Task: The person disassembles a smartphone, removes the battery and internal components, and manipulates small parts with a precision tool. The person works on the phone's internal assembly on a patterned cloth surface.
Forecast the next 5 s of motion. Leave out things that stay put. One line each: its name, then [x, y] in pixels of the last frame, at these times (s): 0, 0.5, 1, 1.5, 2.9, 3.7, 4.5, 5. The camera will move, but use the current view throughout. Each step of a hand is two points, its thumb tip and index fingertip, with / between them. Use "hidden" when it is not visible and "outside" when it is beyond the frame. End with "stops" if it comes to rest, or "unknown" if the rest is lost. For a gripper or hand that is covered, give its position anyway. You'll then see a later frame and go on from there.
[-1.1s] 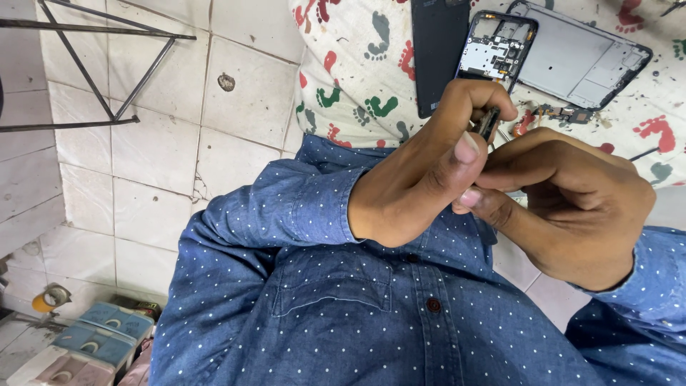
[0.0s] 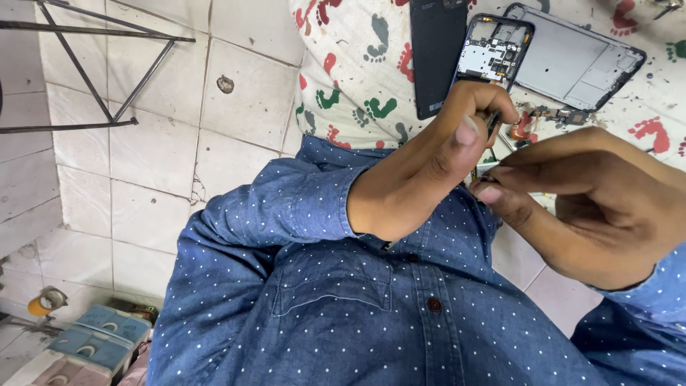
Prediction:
thin black phone display assembly: [489, 129] [489, 129] [488, 127] [457, 170] [484, 144] [473, 162] [475, 158] [476, 154]
flat metal precision tool: hidden hidden hidden [602, 137] hidden [498, 222] [488, 220] [484, 220]
left hand: [459, 132]/[501, 122] [459, 133]/[503, 120] [458, 133]/[500, 115] [458, 102]/[496, 131] [455, 127]/[502, 117] [459, 115]/[499, 117] [457, 119]/[492, 108] [450, 122]/[487, 104]
right hand: [490, 197]/[503, 180] [476, 194]/[492, 173] [477, 191]/[490, 173] [469, 203]/[493, 169] [489, 191]/[493, 176] [493, 182]/[503, 164] [485, 185]/[491, 168] [481, 180]/[482, 166]

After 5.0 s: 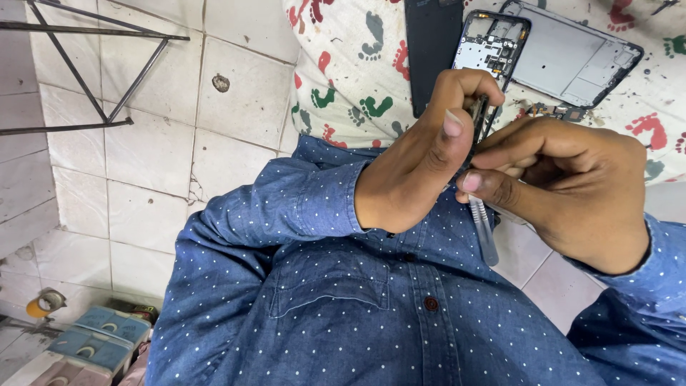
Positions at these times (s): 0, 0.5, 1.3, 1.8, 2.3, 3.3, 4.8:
thin black phone display assembly: [469, 152] [455, 169] [428, 165] [438, 166] [438, 158] [425, 161] [431, 155]
flat metal precision tool: [479, 218] [536, 127] [446, 236] [469, 192] [463, 188] hidden [467, 197]
left hand: [443, 120]/[480, 102] [448, 103]/[497, 110] [408, 77]/[488, 102] [410, 101]/[478, 115] [411, 105]/[475, 104] [399, 110]/[484, 113] [398, 112]/[486, 102]
right hand: [476, 177]/[476, 164] [477, 186]/[481, 171] [454, 253]/[460, 207] [477, 209]/[477, 171] [467, 205]/[468, 169] [493, 198]/[498, 180] [465, 203]/[474, 177]

